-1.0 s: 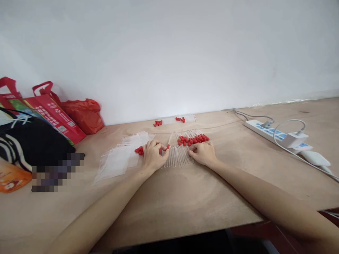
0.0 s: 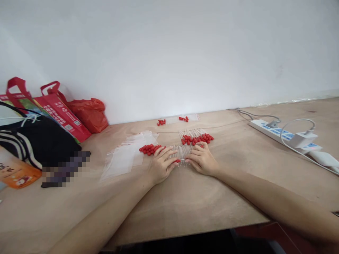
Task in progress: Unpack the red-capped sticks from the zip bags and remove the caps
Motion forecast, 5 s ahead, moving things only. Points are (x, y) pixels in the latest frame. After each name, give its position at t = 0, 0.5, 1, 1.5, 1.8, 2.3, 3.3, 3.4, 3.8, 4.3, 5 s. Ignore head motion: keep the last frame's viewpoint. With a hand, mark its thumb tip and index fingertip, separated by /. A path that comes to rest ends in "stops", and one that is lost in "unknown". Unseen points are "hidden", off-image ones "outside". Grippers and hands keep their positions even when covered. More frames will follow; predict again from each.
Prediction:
red cap: (177, 161) (176, 165) (169, 162) (139, 143) (137, 145) (140, 150) hidden hidden hidden hidden hidden
clear stick: (184, 161) (183, 165) (185, 162) (193, 142) (193, 148) hidden hidden hidden hidden hidden hidden
red cap: hidden hidden hidden hidden hidden hidden (178, 138) (175, 144) (179, 158) (178, 162) (164, 158)
clear stick: hidden hidden hidden hidden hidden hidden (180, 130) (180, 135) (187, 156) (185, 162) (194, 155)
left hand: (177, 163)/(178, 160) (174, 164)/(176, 167) (167, 161)/(170, 164) (140, 146)/(138, 141) (143, 145)/(141, 144) (146, 145)/(146, 145) (178, 141)/(176, 142) (174, 147)/(172, 147) (175, 161)/(175, 159) (178, 161)/(177, 162) (166, 159)/(167, 161)
right hand: (186, 160)/(185, 160) (188, 165)/(187, 165) (192, 161)/(192, 163) (199, 145)/(196, 145) (196, 147)/(193, 146) (190, 155)/(191, 151) (202, 143)/(200, 145) (200, 145)/(198, 140) (190, 158)/(185, 154) (188, 161)/(186, 161) (197, 155)/(193, 157)

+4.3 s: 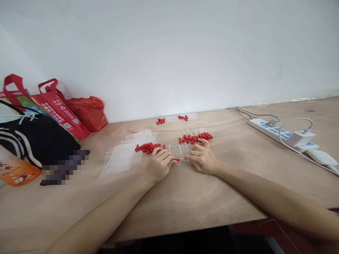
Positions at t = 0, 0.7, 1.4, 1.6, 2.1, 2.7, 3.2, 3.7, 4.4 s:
red cap: (176, 160) (163, 156) (134, 143) (136, 147) hidden hidden hidden hidden hidden
clear stick: (183, 160) (193, 154) (193, 146) (193, 149) hidden hidden hidden hidden hidden
red cap: hidden hidden hidden hidden hidden (179, 134) (177, 157) (178, 160) (163, 157)
left hand: (176, 160)/(176, 160) (165, 157)/(166, 159) (140, 143)/(137, 141) (141, 143)/(140, 140) (183, 140)/(179, 140) (183, 135)/(179, 138) (176, 160)/(175, 159) (179, 162)/(180, 159) (162, 158)/(166, 156)
right hand: (187, 159)/(184, 159) (195, 154)/(192, 156) (199, 147)/(195, 146) (197, 149)/(194, 146) (194, 149)/(195, 150) (202, 142)/(199, 141) (190, 159)/(186, 150) (187, 159)/(185, 159) (197, 152)/(194, 151)

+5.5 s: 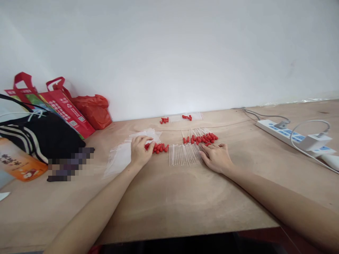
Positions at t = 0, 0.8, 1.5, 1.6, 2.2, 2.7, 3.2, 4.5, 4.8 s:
red cap: (147, 146) (141, 155) stops
red cap: hidden (180, 131) (183, 158) (184, 160) (183, 164) (163, 144) (144, 140) hidden hidden
clear stick: hidden hidden (190, 159) (189, 160) (189, 163) (193, 146) (195, 146) hidden hidden
red cap: hidden hidden hidden hidden hidden hidden hidden (178, 131) (177, 152)
left hand: (153, 141)/(153, 140) (181, 133)/(178, 133) (186, 162)/(186, 156) (186, 163)/(186, 157) (183, 163)/(183, 166) (161, 151)/(164, 147) (144, 142)/(140, 136) (179, 134)/(177, 135) (175, 154)/(174, 155)
right hand: (201, 151)/(201, 148) (206, 143)/(206, 138) (192, 159)/(190, 157) (192, 160)/(190, 158) (193, 163)/(191, 163) (199, 149)/(195, 147) (198, 150)/(195, 148) (208, 140)/(207, 140) (196, 154)/(194, 142)

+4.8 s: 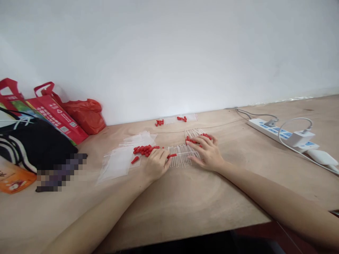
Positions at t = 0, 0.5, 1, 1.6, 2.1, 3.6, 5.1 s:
red cap: (172, 155) (175, 163) (176, 166) (155, 146) (135, 148) hidden hidden
clear stick: (183, 153) (182, 162) (182, 166) (188, 148) (190, 149) hidden hidden
clear stick: hidden hidden hidden hidden hidden (181, 130) (181, 165)
left hand: (170, 157)/(169, 158) (178, 165)/(178, 159) (175, 166)/(175, 168) (153, 149)/(155, 145) (140, 144)/(137, 142) (181, 135)/(178, 139) (176, 167)/(174, 167)
right hand: (191, 156)/(189, 144) (187, 162)/(185, 161) (188, 164)/(187, 164) (195, 151)/(191, 148) (193, 152)/(191, 150) (201, 142)/(200, 142) (187, 164)/(185, 164)

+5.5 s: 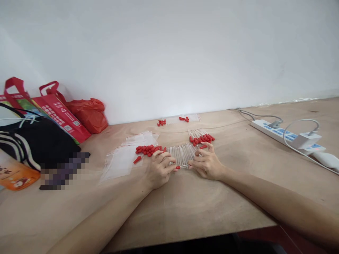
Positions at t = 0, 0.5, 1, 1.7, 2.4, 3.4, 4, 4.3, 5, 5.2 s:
red cap: (177, 167) (141, 143) (139, 148) hidden hidden hidden hidden hidden hidden hidden
clear stick: (185, 167) (197, 145) (195, 152) hidden hidden hidden hidden hidden hidden hidden
red cap: hidden hidden hidden (193, 141) (186, 150) (183, 161) (196, 151) (200, 143) (201, 145) (201, 146)
clear stick: hidden hidden hidden hidden (177, 148) (178, 161) (172, 158) (170, 147) (170, 154) hidden
left hand: (177, 166)/(177, 169) (141, 144)/(141, 141) (145, 144)/(143, 141) (158, 150)/(159, 150) (169, 156)/(172, 148) (175, 160)/(175, 162) (164, 160)/(167, 159) (163, 155)/(169, 147) (181, 165)/(181, 156) (182, 170)/(182, 156)
right hand: (191, 166)/(188, 166) (202, 147)/(197, 145) (194, 155)/(194, 150) (196, 142)/(198, 141) (191, 150)/(189, 149) (186, 161)/(188, 162) (199, 153)/(197, 152) (203, 145)/(200, 142) stops

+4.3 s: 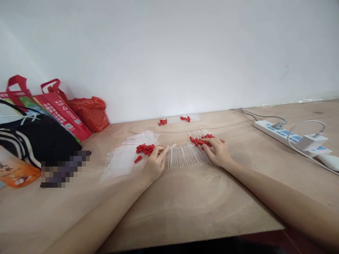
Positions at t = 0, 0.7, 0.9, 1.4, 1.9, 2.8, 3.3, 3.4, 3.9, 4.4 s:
clear stick: (171, 147) (171, 154) hidden hidden hidden hidden hidden hidden hidden hidden
red cap: hidden hidden hidden hidden (190, 138) (191, 159) (189, 163) (189, 163) (191, 164) (208, 147)
clear stick: hidden hidden hidden hidden (186, 135) (183, 160) (183, 163) (183, 164) (184, 164) (168, 144)
left hand: (164, 154)/(170, 147) (182, 166)/(182, 157) (183, 170)/(183, 156) (181, 171)/(180, 154) (183, 170)/(180, 154) (181, 162)/(182, 159) (182, 164)/(180, 165) (182, 164)/(180, 165) (180, 164)/(179, 164) (165, 151)/(170, 143)
right hand: (205, 146)/(202, 142) (204, 146)/(203, 145) (205, 146)/(202, 145) (196, 138)/(198, 139) (190, 138)/(194, 140) (192, 161)/(193, 159) (191, 164)/(192, 165) (191, 165)/(192, 166) (195, 164)/(194, 166) (210, 149)/(207, 148)

